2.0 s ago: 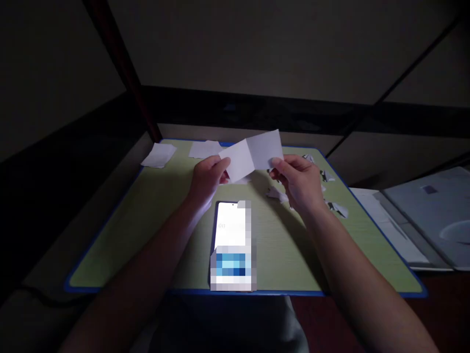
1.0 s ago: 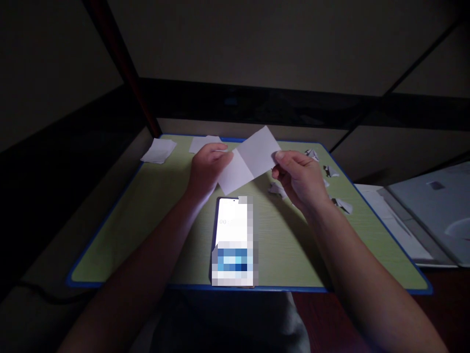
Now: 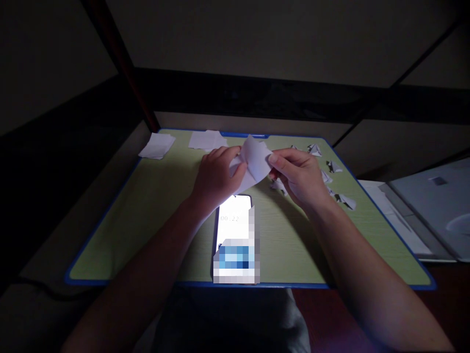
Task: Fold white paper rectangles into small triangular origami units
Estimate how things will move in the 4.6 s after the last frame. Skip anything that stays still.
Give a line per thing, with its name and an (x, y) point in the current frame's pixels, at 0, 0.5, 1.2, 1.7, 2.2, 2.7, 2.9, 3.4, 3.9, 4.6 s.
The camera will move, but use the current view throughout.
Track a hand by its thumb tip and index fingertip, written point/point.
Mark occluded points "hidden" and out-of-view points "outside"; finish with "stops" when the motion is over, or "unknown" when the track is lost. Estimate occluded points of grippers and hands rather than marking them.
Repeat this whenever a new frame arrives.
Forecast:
creased white paper rectangle: (249, 164) (251, 168) (251, 184) (252, 174) (257, 161) (256, 163) (256, 164) (255, 164) (253, 164) (249, 166)
left hand: (241, 165)/(243, 156) (241, 162)/(238, 163) (246, 171)/(251, 174) (246, 163)/(246, 149) (249, 160)/(245, 121) (241, 163)/(251, 165) (240, 163)/(249, 169) (241, 157)/(238, 175) (239, 155)/(240, 172) (234, 152)/(236, 169)
right hand: (268, 157)/(267, 159) (266, 161)/(279, 150) (260, 178)/(256, 185) (263, 168)/(258, 178) (272, 154)/(265, 160) (273, 167)/(264, 167) (272, 168)/(263, 173) (272, 158)/(269, 177) (267, 167)/(267, 184) (262, 178)/(269, 195)

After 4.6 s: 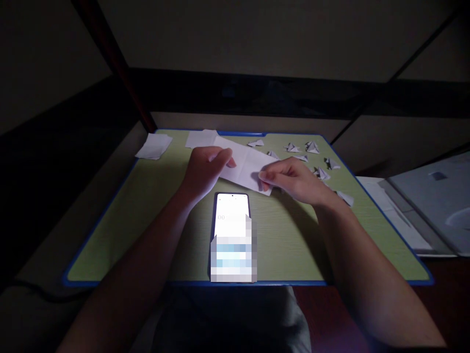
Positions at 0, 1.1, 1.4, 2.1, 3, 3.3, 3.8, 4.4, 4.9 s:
creased white paper rectangle: (245, 165) (240, 152) (250, 158) (259, 157) (267, 154) (265, 149) (258, 152) (249, 151) (247, 154)
left hand: (229, 151)/(232, 168) (224, 146)/(231, 160) (238, 155)/(244, 163) (248, 164)/(255, 170) (247, 164)/(254, 171) (240, 148)/(236, 152) (234, 155)/(232, 155) (228, 151)/(226, 150) (232, 151)/(231, 149)
right hand: (257, 176)/(266, 194) (265, 152)/(267, 150) (263, 154)/(264, 160) (271, 148)/(277, 160) (278, 145)/(284, 159) (281, 144)/(284, 156) (273, 146)/(273, 148) (262, 162)/(255, 153) (254, 171)/(245, 169)

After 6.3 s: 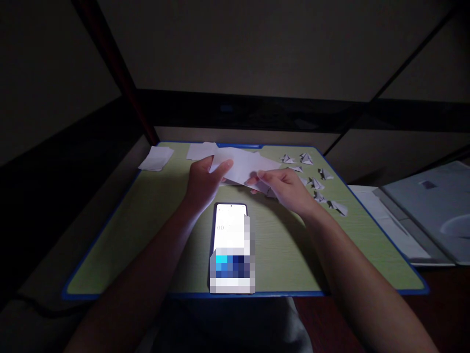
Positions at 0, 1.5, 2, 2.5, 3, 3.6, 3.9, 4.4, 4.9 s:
creased white paper rectangle: (245, 169) (244, 175) (243, 174) (252, 167) (249, 179) (248, 185) (246, 188) (243, 185) (242, 181)
left hand: (232, 163)/(230, 169) (229, 169)/(231, 152) (233, 166)/(234, 168) (242, 174)/(240, 173) (236, 173)/(236, 153) (234, 174)/(240, 165) (238, 179)/(239, 176) (233, 176)/(237, 178) (232, 171)/(236, 172)
right hand: (256, 174)/(248, 189) (256, 174)/(259, 176) (252, 171)/(259, 161) (262, 167)/(263, 169) (258, 173)/(256, 171) (253, 176)/(254, 175) (250, 178)/(249, 177) (250, 178)/(245, 176) (253, 182)/(239, 172)

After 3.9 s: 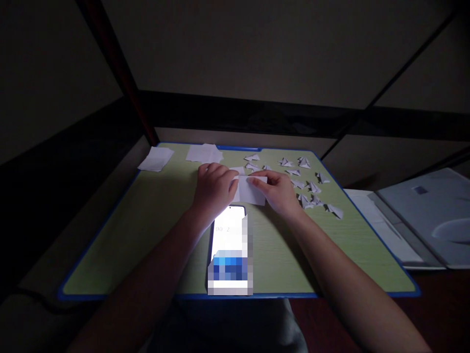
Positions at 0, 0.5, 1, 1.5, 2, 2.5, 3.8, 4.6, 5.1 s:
creased white paper rectangle: (245, 189) (242, 187) (242, 183) (241, 186) (240, 195) (237, 197) (239, 200) (236, 201) (236, 203)
left hand: (237, 180)/(238, 178) (232, 177)/(236, 179) (231, 172)/(236, 174) (233, 173)/(238, 177) (236, 176)/(241, 179) (236, 176)/(240, 182) (237, 182)/(241, 187) stops
right hand: (249, 179)/(248, 179) (249, 179)/(244, 178) (252, 184)/(239, 174) (249, 190)/(237, 180) (244, 192)/(240, 173) (245, 192)/(241, 190) (246, 188)/(244, 194) (248, 184)/(254, 203) (245, 190)/(247, 203)

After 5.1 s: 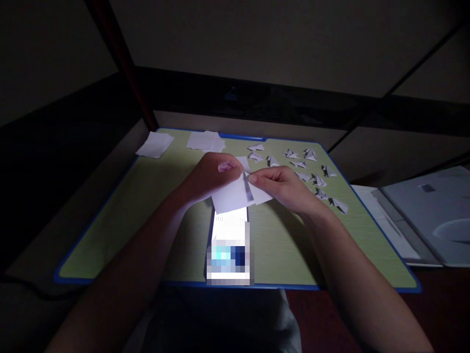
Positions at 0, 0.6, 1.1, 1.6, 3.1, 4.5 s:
left hand: (238, 171)/(241, 178) (244, 172)/(242, 180) (242, 177)/(242, 185) (239, 171)/(239, 182) (241, 172)/(237, 187) (241, 178)/(241, 185)
right hand: (248, 180)/(249, 194) (246, 181)/(249, 193) (244, 193)/(249, 198) (244, 189)/(248, 197) (244, 190)/(248, 192) (242, 196)/(249, 199)

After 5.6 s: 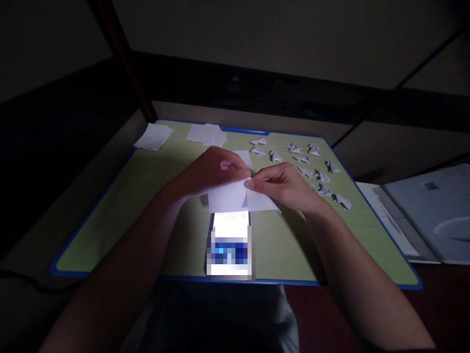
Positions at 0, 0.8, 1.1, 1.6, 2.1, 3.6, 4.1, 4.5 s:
creased white paper rectangle: (239, 197) (242, 199) (242, 199) (238, 195) (237, 197) (257, 138) stops
left hand: (245, 174)/(246, 181) (244, 177)/(245, 184) (244, 179)/(246, 185) (242, 173)/(241, 180) (242, 174)/(242, 182) (265, 168)/(259, 172) (256, 165)/(255, 172) (259, 164)/(258, 169)
right hand: (246, 186)/(249, 196) (246, 190)/(254, 199) (246, 189)/(254, 198) (245, 192)/(261, 199) (245, 194)/(259, 201) (271, 146)/(270, 161) (267, 148)/(268, 163) (261, 153)/(267, 169)

